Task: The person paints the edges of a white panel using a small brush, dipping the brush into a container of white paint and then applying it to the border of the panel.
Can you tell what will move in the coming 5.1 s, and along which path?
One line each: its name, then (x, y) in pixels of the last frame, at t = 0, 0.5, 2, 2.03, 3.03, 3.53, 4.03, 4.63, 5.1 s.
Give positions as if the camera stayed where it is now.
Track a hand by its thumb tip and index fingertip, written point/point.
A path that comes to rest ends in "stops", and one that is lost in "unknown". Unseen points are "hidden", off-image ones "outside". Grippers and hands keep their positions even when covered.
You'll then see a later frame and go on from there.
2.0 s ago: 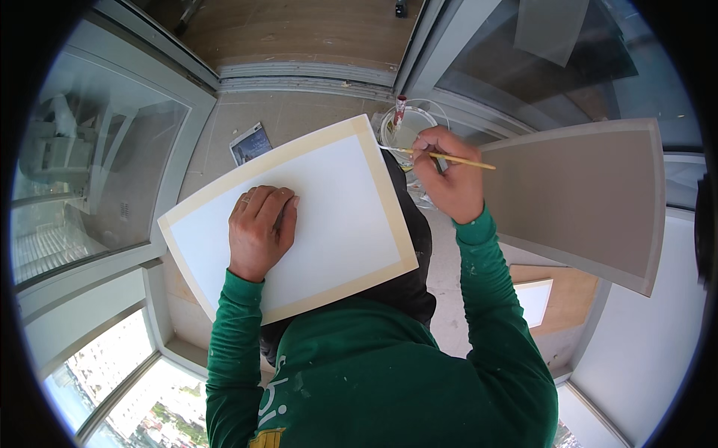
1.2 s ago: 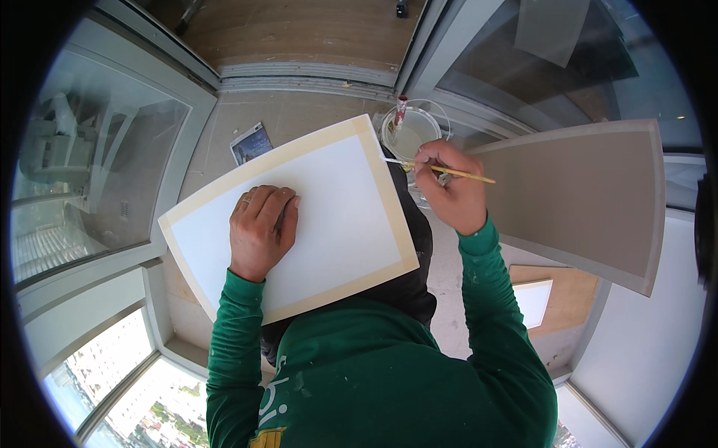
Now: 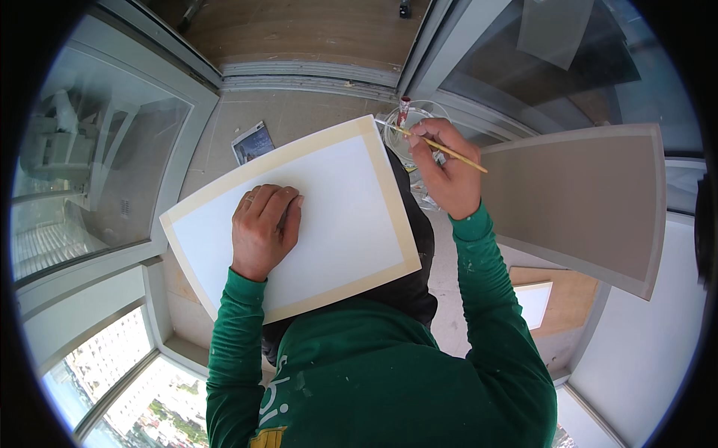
small wooden-handled paintbrush: (432, 143) (431, 142) (294, 239) (284, 237) (272, 222) (274, 222) (276, 220) (278, 216) (345, 219)
white panel with masking-tape border: (296, 222) (295, 223) (301, 223) (300, 223) (300, 224) (301, 224) (302, 224) (297, 221) (282, 237)
left hand: (294, 199)/(292, 197) (292, 199)/(291, 196) (267, 222)/(293, 232) (259, 220)/(285, 230) (263, 208)/(277, 221) (266, 208)/(279, 223) (269, 206)/(282, 220) (272, 204)/(284, 216) (331, 207)/(353, 217)
right hand: (415, 141)/(416, 134) (412, 138)/(412, 131) (321, 254)/(307, 233) (331, 248)/(320, 221) (399, 137)/(363, 126) (409, 157)/(378, 139) (423, 173)/(391, 153) (409, 189)/(400, 181) (385, 247)/(391, 218)

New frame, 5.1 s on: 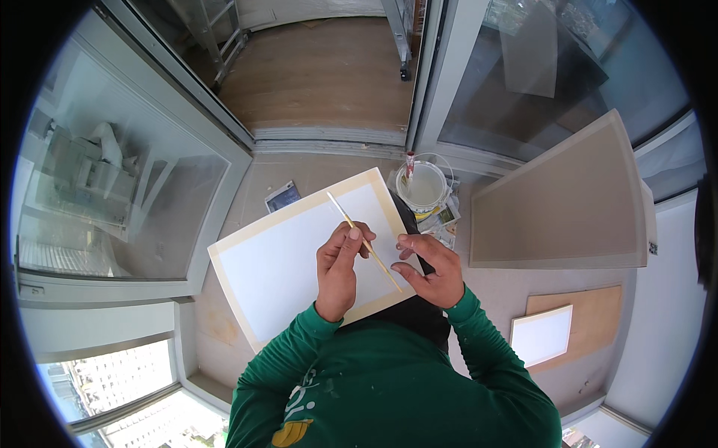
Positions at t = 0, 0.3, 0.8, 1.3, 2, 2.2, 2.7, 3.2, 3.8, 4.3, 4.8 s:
small wooden-handled paintbrush: (363, 241) (403, 235) (440, 188) (437, 189) (434, 191) (433, 191) (451, 208) (457, 207) (448, 201) (445, 211) (445, 216)
left hand: (353, 231)/(370, 240) (386, 236)/(396, 231) (305, 254)/(302, 240) (306, 251)/(306, 237) (309, 251)/(308, 236) stops
right hand: (398, 266)/(399, 240) (404, 247)/(407, 233) (433, 189)/(432, 185) (422, 200)/(422, 198) (423, 198)/(424, 196) (430, 193)/(431, 191) (444, 206)/(446, 203) (452, 209)/(450, 204) (452, 202)/(449, 197) (444, 212)/(444, 206) (442, 220)/(440, 212)

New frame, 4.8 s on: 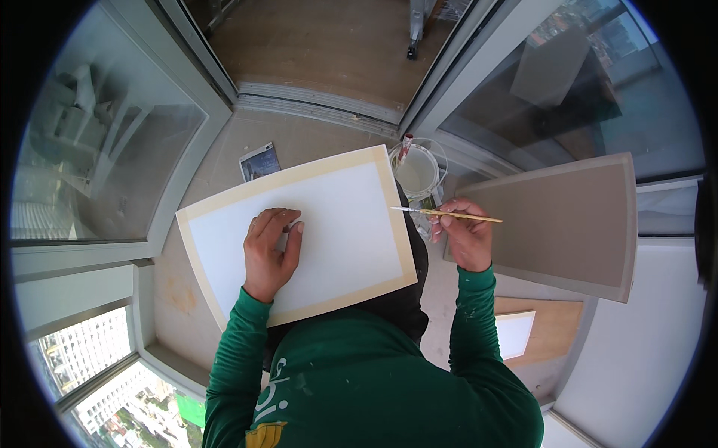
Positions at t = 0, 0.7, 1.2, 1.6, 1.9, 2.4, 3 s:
small wooden-handled paintbrush: (447, 214) (456, 235) (457, 247) (467, 243) (466, 235) (468, 241) (452, 222)
left hand: (294, 227)/(294, 216) (295, 226)/(295, 215) (294, 226)/(294, 215) (295, 228)/(295, 217) (298, 230)/(299, 218) (325, 245)/(328, 231) (334, 244)/(336, 230)
right hand: (443, 218)/(442, 209) (445, 240)/(447, 230) (438, 249)/(440, 240) (453, 245)/(456, 236) (452, 236)/(455, 228) (449, 239)/(453, 232) (434, 220)/(437, 212)

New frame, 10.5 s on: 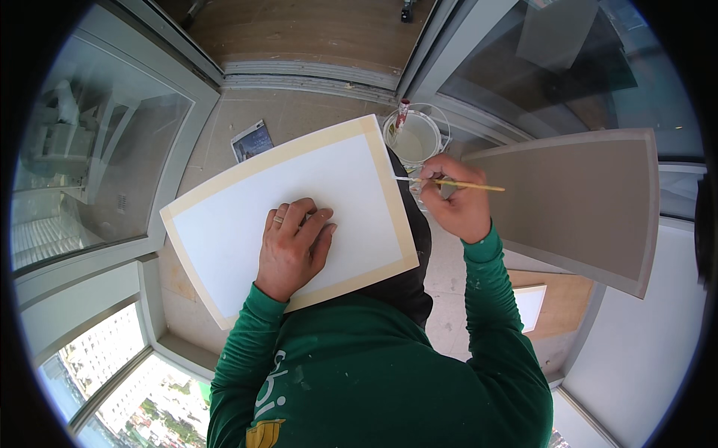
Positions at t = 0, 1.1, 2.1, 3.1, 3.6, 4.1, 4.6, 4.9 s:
small wooden-handled paintbrush: (449, 183) (443, 160) (451, 146) (437, 148) (431, 149) (441, 165) stops
left hand: (324, 228)/(326, 213) (327, 230)/(328, 215) (285, 245)/(284, 232) (252, 250)/(251, 239) (257, 244)/(255, 235) (259, 242)/(257, 232) (326, 275)/(312, 241) (353, 295)/(353, 244)
right hand: (426, 183)/(426, 176) (430, 154)/(426, 143) (438, 144)/(436, 140) (394, 144)/(397, 143) (422, 148)/(422, 146) (432, 160)/(432, 157) (443, 161)/(441, 158) (443, 157)/(441, 154)

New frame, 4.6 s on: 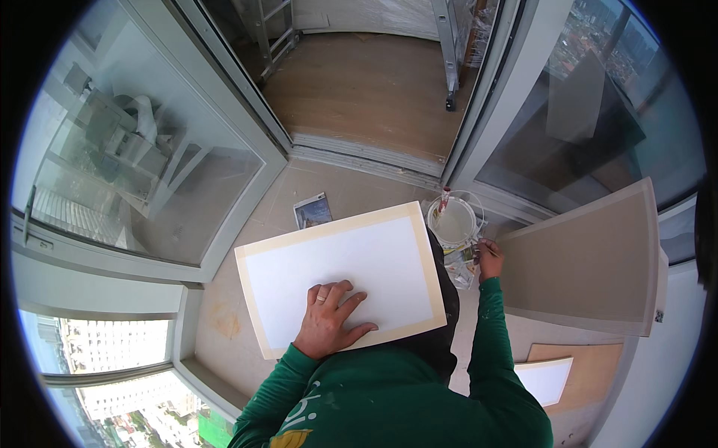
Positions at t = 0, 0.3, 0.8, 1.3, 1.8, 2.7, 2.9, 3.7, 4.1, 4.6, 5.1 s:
small wooden-handled paintbrush: (482, 248) (479, 246) (477, 249) (478, 250) (478, 256) (492, 232) (475, 243) (473, 253) (492, 252) (491, 243) (491, 239)
left hand: (369, 326)/(362, 296) (389, 346)/(396, 302) (388, 343)/(409, 298) (386, 339)/(405, 299) (381, 334)/(399, 298) (386, 339)/(398, 299) stops
right hand: (478, 242)/(477, 239) (478, 238)/(477, 236) (476, 241)/(475, 239) (478, 245)/(476, 242) (472, 249)/(472, 247) (496, 234)/(492, 228) (468, 239)/(469, 236) (472, 252)/(474, 249) (481, 247)/(483, 244) (485, 240)/(485, 235) (483, 231)/(485, 229)

